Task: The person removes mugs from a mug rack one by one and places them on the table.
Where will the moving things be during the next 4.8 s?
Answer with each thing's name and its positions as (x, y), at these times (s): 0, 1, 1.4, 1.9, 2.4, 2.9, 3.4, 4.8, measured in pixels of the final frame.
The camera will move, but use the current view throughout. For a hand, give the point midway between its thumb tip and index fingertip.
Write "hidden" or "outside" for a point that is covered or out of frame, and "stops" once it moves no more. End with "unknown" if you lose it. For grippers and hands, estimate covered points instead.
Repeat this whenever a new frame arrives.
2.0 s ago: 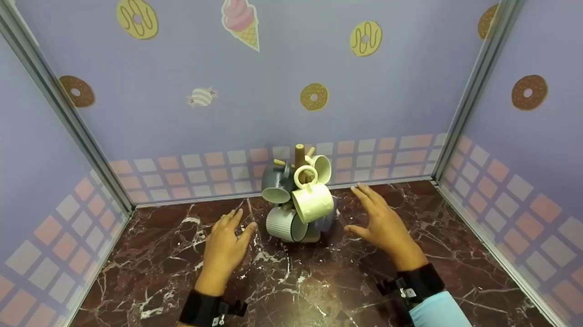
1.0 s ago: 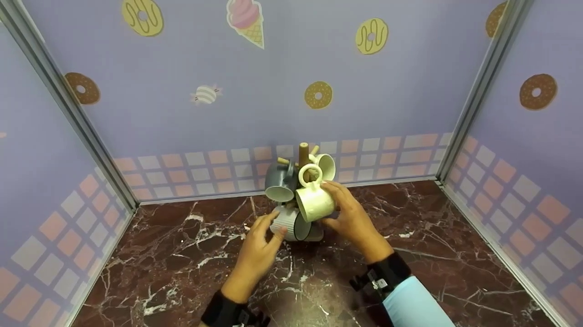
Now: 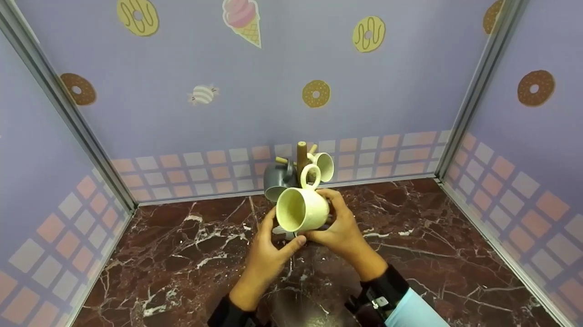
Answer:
pale yellow mug with ring handle: (302, 209) (280, 216) (271, 215) (283, 224) (288, 229) (295, 230) (334, 209) (417, 195)
left hand: (288, 216) (280, 215) (270, 213) (279, 222) (282, 225) (290, 227) (282, 213) (341, 259)
right hand: (306, 209) (289, 224) (299, 215) (321, 196) (316, 216) (322, 218) (361, 196) (437, 199)

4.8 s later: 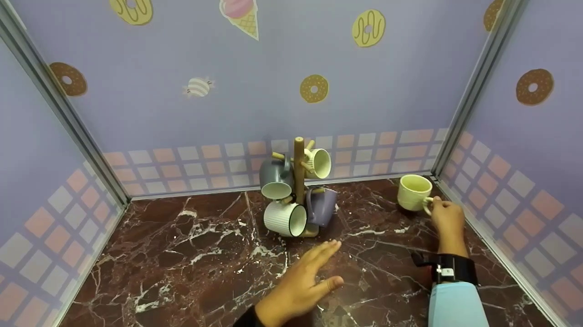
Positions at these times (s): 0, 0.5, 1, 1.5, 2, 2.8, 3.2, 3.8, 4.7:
pale yellow mug with ring handle: (414, 193) (426, 196) (427, 198) (417, 198) stops
wooden mug rack: (300, 180) (300, 180) (300, 180) (300, 180) (300, 180) (290, 185) (292, 185) (290, 183) (287, 175)
left hand: (337, 256) (344, 264) (344, 265) (324, 242) (279, 208) (261, 200) stops
right hand: (433, 197) (442, 204) (444, 206) (433, 180) (363, 152) (293, 138) (290, 141) (289, 143) (284, 143)

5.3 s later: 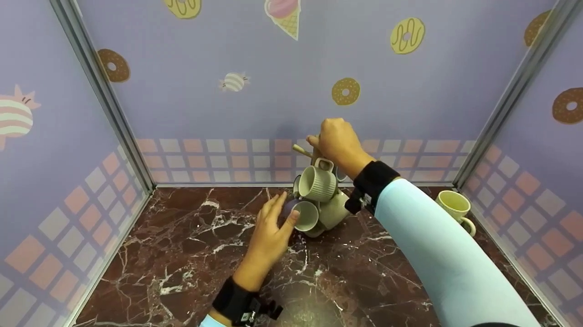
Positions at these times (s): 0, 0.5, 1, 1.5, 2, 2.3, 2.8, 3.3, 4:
wooden mug rack: (315, 168) (318, 166) (326, 169) (343, 171) stops
left hand: (288, 198) (289, 198) (290, 201) (288, 200) (286, 196) (286, 188) (294, 177) (304, 173) (307, 173)
right hand: (311, 139) (311, 138) (319, 139) (334, 151) (344, 173) stops

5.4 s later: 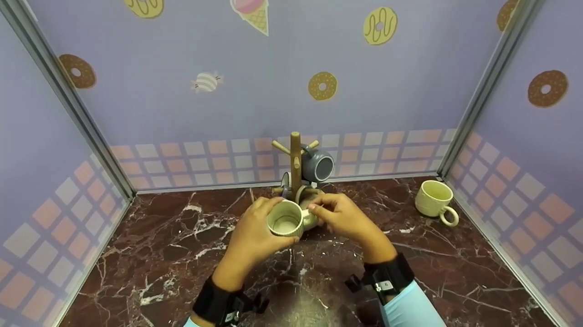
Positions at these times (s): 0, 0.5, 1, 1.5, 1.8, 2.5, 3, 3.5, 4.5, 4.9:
small cream ribbed mug: (286, 221) (288, 231) (300, 222) (338, 196) (362, 187) (383, 191) (391, 197) (399, 202) (393, 202) (394, 198)
left hand: (288, 215) (289, 228) (294, 215) (307, 216) (322, 227) (341, 249) (347, 257) (349, 261) (346, 257) (319, 226)
right hand: (305, 207) (306, 230) (319, 218) (355, 198) (377, 191) (389, 197) (396, 204) (402, 207) (403, 209) (401, 192)

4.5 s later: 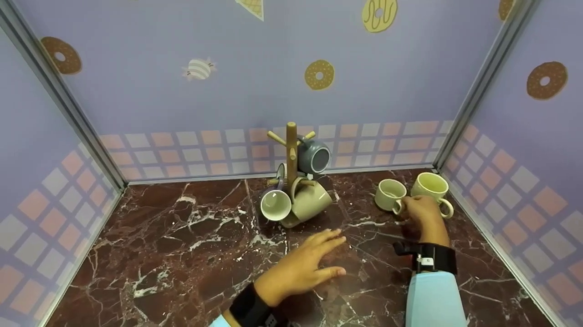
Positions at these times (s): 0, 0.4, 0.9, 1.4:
left hand: (342, 249) (315, 218) (285, 196) (271, 185)
right hand: (399, 201) (397, 184) (350, 171) (316, 144)

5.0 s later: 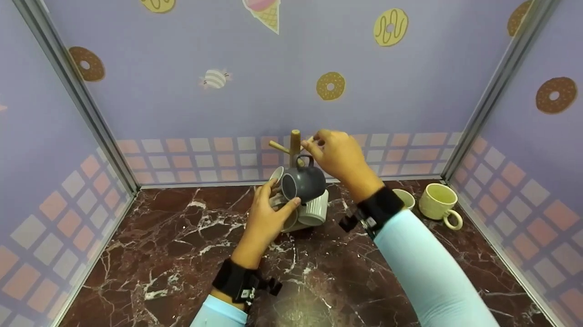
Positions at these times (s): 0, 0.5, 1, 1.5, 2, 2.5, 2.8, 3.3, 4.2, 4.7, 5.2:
dark gray mug: (303, 183) (302, 183) (303, 184) (308, 183) (310, 182) (312, 183) (311, 189) (306, 196) (318, 207) (317, 215) (307, 214)
left hand: (285, 185) (287, 181) (288, 175) (294, 175) (299, 174) (299, 176) (300, 184) (296, 197) (284, 192) (301, 205) (299, 209)
right hand: (305, 140) (318, 165) (322, 179) (323, 181) (324, 181) (328, 179) (326, 178) (316, 180) (318, 190) (315, 196) (313, 193)

